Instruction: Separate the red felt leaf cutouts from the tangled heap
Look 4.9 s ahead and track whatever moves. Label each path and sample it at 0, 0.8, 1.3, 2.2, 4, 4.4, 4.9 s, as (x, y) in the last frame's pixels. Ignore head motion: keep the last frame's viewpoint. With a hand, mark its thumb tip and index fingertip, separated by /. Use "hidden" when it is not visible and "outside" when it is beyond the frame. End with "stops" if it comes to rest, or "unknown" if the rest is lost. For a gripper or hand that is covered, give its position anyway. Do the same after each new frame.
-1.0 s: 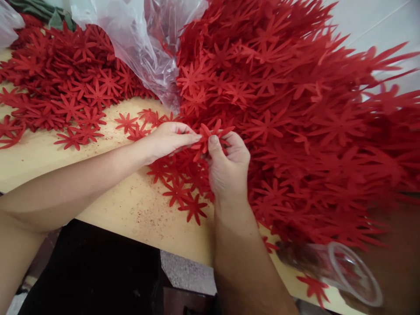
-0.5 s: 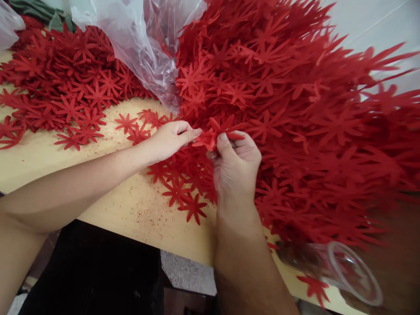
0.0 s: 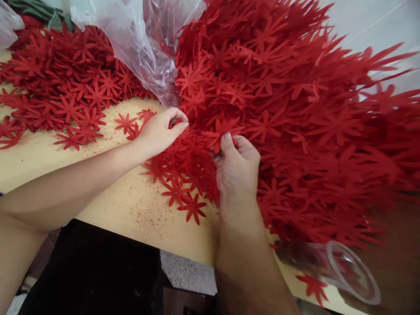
stack of red felt leaf cutouts: (223, 136) (213, 141) (227, 138) (207, 138) (221, 136) (194, 142) (207, 132)
red felt leaf cutout: hidden (204, 129) (192, 112) hidden hidden hidden hidden
left hand: (184, 126)/(186, 125) (199, 128)/(191, 133) (185, 113)/(178, 119) (201, 139)/(196, 140) unknown
right hand: (224, 130)/(222, 146) (223, 132)/(212, 149) (232, 130)/(237, 134) (211, 132)/(209, 156) (218, 132)/(218, 137) (182, 143)/(187, 149) (203, 134)/(202, 149)

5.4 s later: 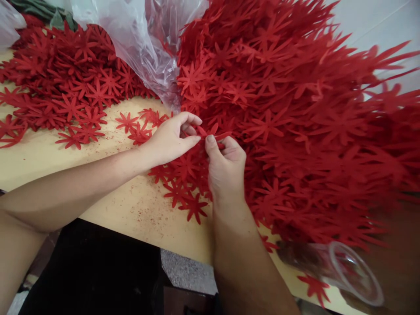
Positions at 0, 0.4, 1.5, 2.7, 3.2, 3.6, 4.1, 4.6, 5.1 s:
stack of red felt leaf cutouts: (211, 135) (209, 132) (209, 134) (230, 125) (209, 137) (214, 135) (208, 134) (222, 127) (206, 131)
left hand: (196, 139)/(201, 129) (210, 140)/(206, 138) (202, 132)/(195, 134) (186, 105)/(176, 119) (197, 124)/(193, 128) (215, 133)/(206, 134) (203, 125)/(200, 134) (191, 115)/(185, 125) (198, 130)/(195, 133)
right hand: (207, 134)/(207, 147) (207, 134)/(203, 152) (204, 135)/(205, 152) (219, 134)/(225, 129) (206, 135)/(204, 149) (215, 132)/(214, 155) (202, 136)/(202, 151) (215, 134)/(217, 130) (202, 136)/(207, 135)

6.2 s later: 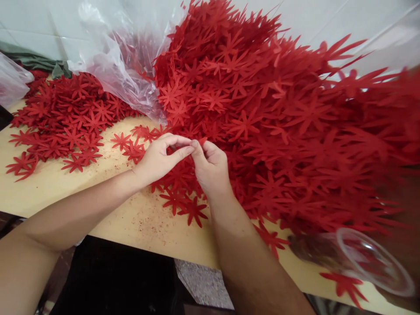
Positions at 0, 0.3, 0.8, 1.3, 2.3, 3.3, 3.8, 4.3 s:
left hand: (191, 148)/(192, 145) (184, 145)/(184, 146) (165, 126)/(166, 126) (158, 137)/(163, 134) (175, 142)/(173, 138) (173, 155)/(171, 150) (173, 165)/(179, 163) (176, 167)/(177, 166)
right hand: (193, 141)/(197, 158) (183, 147)/(183, 152) (190, 144)/(196, 144) (166, 162)/(172, 143) (157, 162)/(161, 150) unknown

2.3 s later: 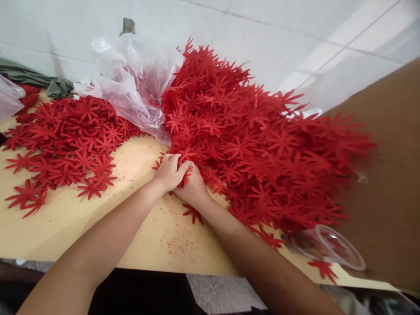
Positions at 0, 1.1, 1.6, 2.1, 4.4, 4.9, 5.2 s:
red felt leaf cutout: hidden hidden hidden hidden (103, 157) (154, 173) (157, 177)
left hand: (187, 162)/(181, 157) (184, 173)/(179, 168) (186, 183)/(188, 180) (192, 186)/(190, 184) (106, 154)/(110, 150) (149, 177)/(150, 176) (154, 176)/(155, 181)

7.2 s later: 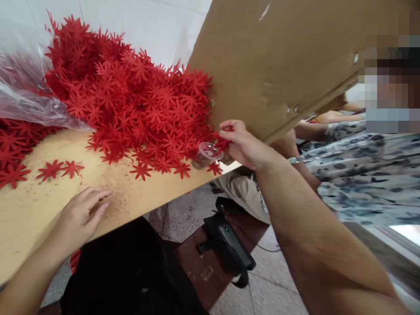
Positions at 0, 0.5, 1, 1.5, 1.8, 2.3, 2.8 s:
red felt leaf cutout: (224, 138) (221, 139) (218, 139) (213, 148) (211, 148) (215, 140) (216, 130)
left hand: (107, 205)/(112, 193) (111, 209)/(116, 202) (111, 209)/(116, 203) (110, 209)/(115, 203) (109, 209)/(114, 203) (110, 210)/(115, 204) (114, 205)/(121, 197)

